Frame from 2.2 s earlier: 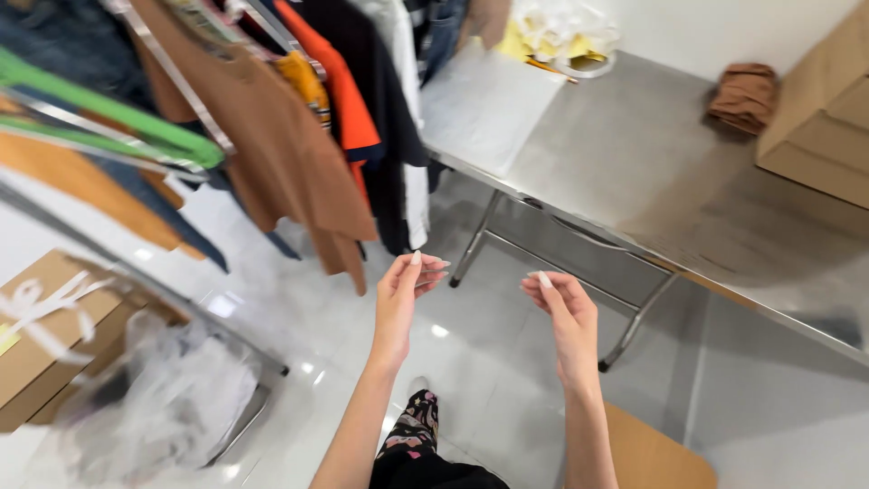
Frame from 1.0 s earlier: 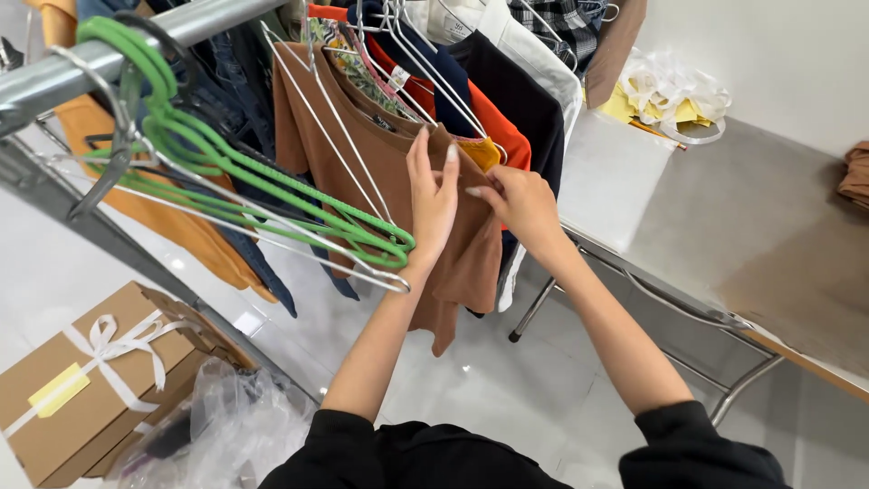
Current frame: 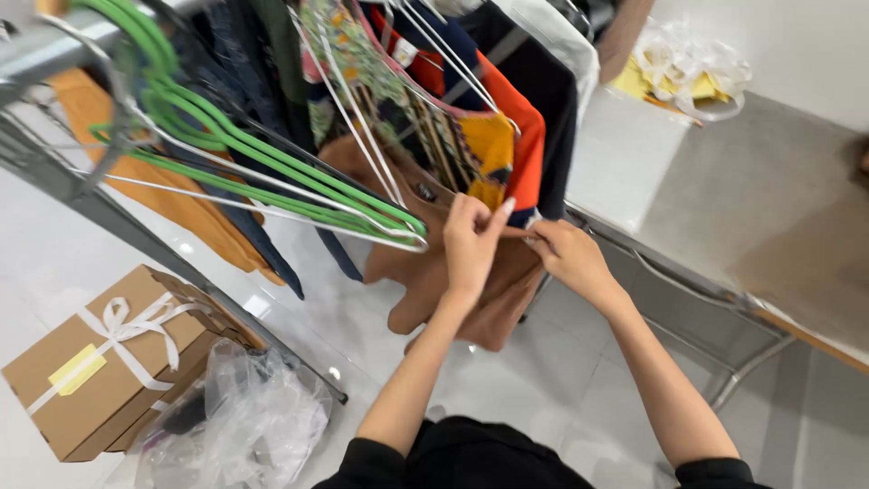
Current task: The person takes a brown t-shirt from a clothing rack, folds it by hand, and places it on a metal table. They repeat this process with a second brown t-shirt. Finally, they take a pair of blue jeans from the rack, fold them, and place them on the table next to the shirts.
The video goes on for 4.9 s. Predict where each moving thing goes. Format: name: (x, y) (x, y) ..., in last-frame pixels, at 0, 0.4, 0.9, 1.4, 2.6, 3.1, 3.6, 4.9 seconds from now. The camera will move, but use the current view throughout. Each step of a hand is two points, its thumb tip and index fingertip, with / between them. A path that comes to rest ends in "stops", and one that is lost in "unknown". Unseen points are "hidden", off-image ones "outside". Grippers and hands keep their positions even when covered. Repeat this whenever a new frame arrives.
brown t-shirt: (441, 258) (598, 368) (741, 481) (701, 484) (665, 454) outside (625, 439) (615, 414)
left hand: (508, 206)/(483, 225) (614, 284)/(608, 294) (772, 475)/(746, 412) (606, 363)/(611, 364) (802, 450)/(767, 448) outside/(799, 438) (731, 443)/(731, 426) (710, 392)/(702, 374)
right hand: (532, 244)/(529, 245) (650, 326)/(640, 318) outside/(824, 468) outside (780, 461)/(757, 430) outside/(758, 481) (706, 473)/(718, 449) (698, 461)/(716, 461)

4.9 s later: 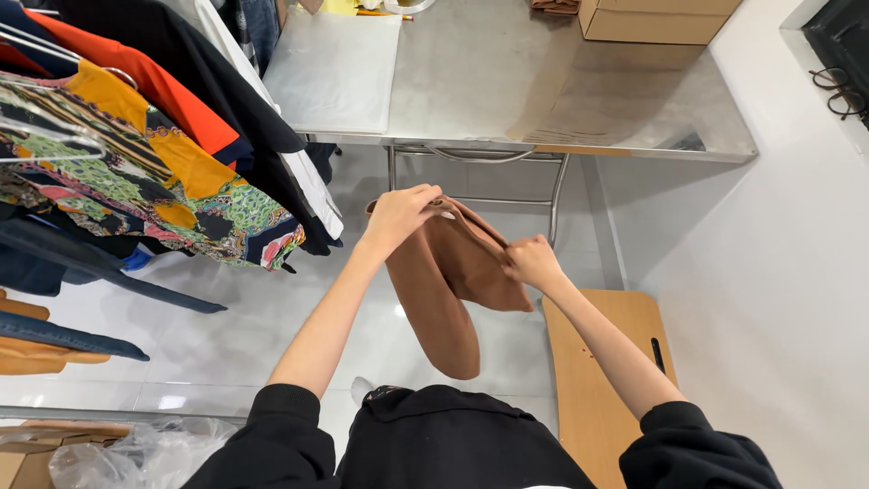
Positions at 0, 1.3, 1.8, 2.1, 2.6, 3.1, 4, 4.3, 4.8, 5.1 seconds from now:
brown t-shirt: (445, 276) (455, 276) (458, 256) (450, 246) (448, 270) (452, 256) (452, 291) (457, 276) (496, 296) (459, 265)
left hand: (445, 212)/(435, 202) (441, 215)/(423, 206) (443, 207)/(432, 207) (459, 185)/(450, 185) (447, 190)/(441, 186) (419, 202)/(393, 189) (469, 251)/(467, 244) (454, 232)/(441, 222) (486, 271)/(483, 244) (459, 203)/(439, 209)
right hand: (504, 271)/(514, 263) (521, 242)/(520, 230) (507, 232)/(504, 227) (478, 216)/(482, 204) (515, 222)/(446, 222) (477, 204)/(477, 204) (459, 289)/(462, 210) (454, 253)/(456, 236) (501, 187)/(477, 223) (562, 217)/(516, 230)

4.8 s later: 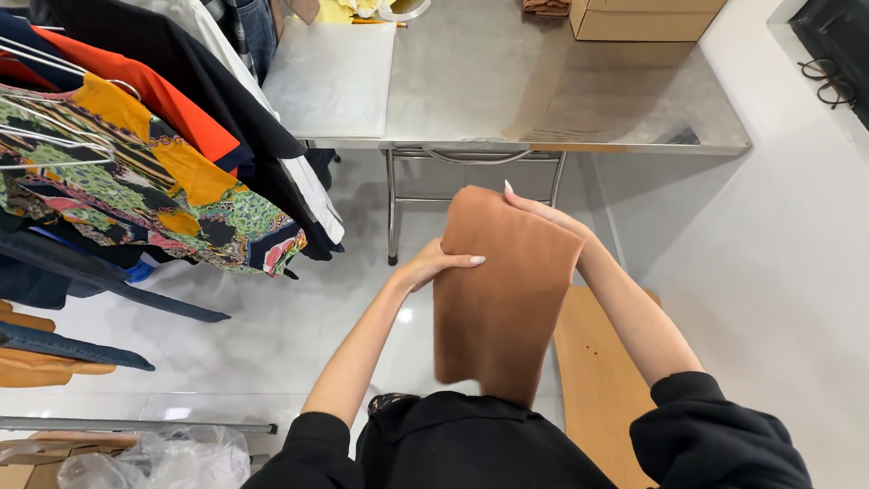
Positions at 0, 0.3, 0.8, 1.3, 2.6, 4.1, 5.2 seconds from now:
brown t-shirt: (502, 288) (465, 260) (473, 251) (487, 247) (460, 245) (450, 235) (464, 162)
left hand: (493, 263)/(488, 239) (463, 199)/(443, 206) (470, 262)/(434, 210) (466, 223)/(454, 219) (463, 225)/(440, 174) (383, 228)/(413, 228) (449, 141)/(441, 158)
right hand: (503, 181)/(481, 217) (564, 210)/(519, 225) (504, 209)/(501, 228) (525, 207)/(522, 213) (513, 207)/(510, 204) (492, 221)/(480, 221) (515, 136)/(503, 153)

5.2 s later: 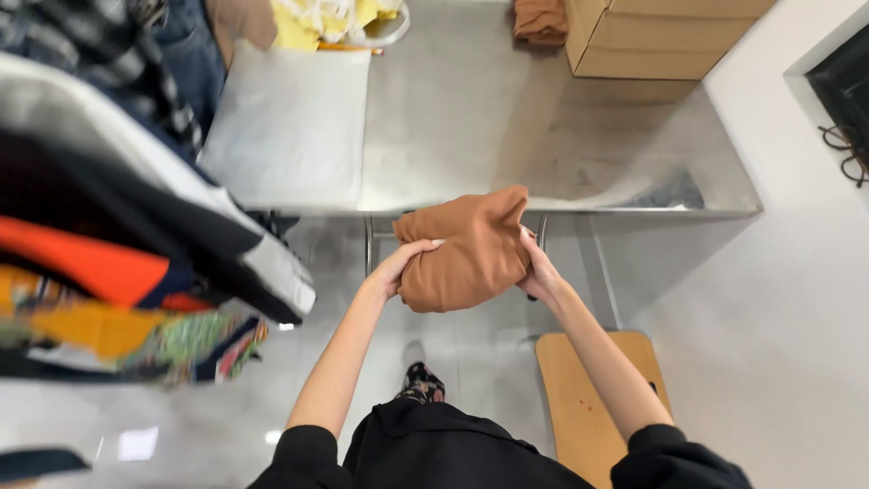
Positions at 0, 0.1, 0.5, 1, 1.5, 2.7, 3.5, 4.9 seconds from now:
brown t-shirt: (463, 251) (460, 231) (480, 177) (502, 127) (523, 76) (531, 54) stops
left hand: (448, 241)/(435, 240) (447, 211)/(426, 211) (477, 111)/(461, 138) (490, 43)/(474, 85) (508, 29)/(488, 55) (487, 49)/(494, 54) (338, 196)/(357, 197) (88, 322)/(123, 318)
right hand: (523, 221)/(505, 229) (508, 198)/(515, 191) (531, 100)/(514, 146) (540, 101)/(551, 109) (554, 49)/(564, 37) (561, 40)/(557, 36) (518, 176)/(505, 173) (121, 242)/(118, 197)

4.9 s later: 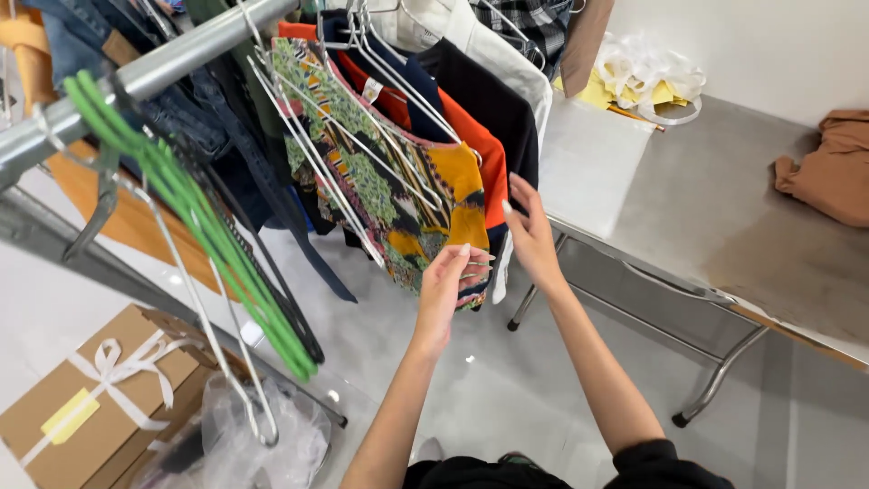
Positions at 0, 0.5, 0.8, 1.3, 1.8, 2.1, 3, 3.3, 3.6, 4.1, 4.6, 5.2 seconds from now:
blue jeans with a patch: (549, 58) (549, 58) (549, 58) (549, 58) (524, 44) (515, 48) (515, 43) (519, 43) (517, 46) (523, 96) (490, 128) (485, 177)
left hand: (467, 246)/(480, 254) (550, 175)/(561, 181) (589, 134)/(599, 137) (594, 71)/(583, 65) (563, 44)/(560, 44) (573, 37)/(557, 55) (570, 38)/(541, 32) (570, 46)/(541, 33) (573, 55)/(550, 25) (521, 64)/(507, 58) (460, 93)/(450, 83) (463, 124)/(478, 138)
right hand: (505, 205)/(513, 176) (569, 153)/(559, 132) (601, 136)/(582, 124) (616, 62)/(607, 55) (578, 15)/(563, 20) (550, 26)/(539, 40) (567, 30)/(558, 38) (567, 34)/(571, 38) (566, 45)/(574, 42) (538, 79)/(542, 78) (506, 91)/(511, 93) (500, 133)/(504, 137)

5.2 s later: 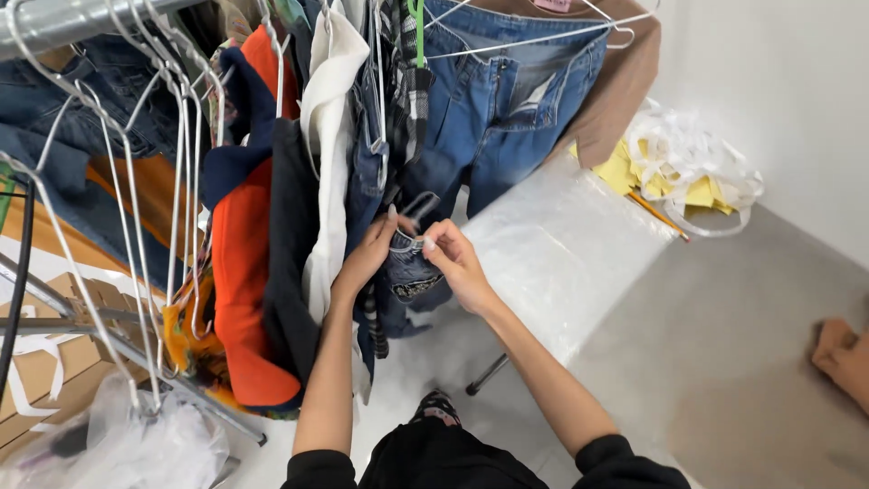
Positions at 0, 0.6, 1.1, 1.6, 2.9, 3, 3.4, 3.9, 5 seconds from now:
blue jeans with a patch: (410, 278) (457, 396) outside outside outside outside outside outside outside
left hand: (394, 210)/(416, 227) (457, 346)/(457, 317) (501, 402)/(492, 385) outside outside outside outside outside outside
right hand: (426, 239)/(431, 245) (579, 368)/(568, 374) outside outside outside outside outside outside outside

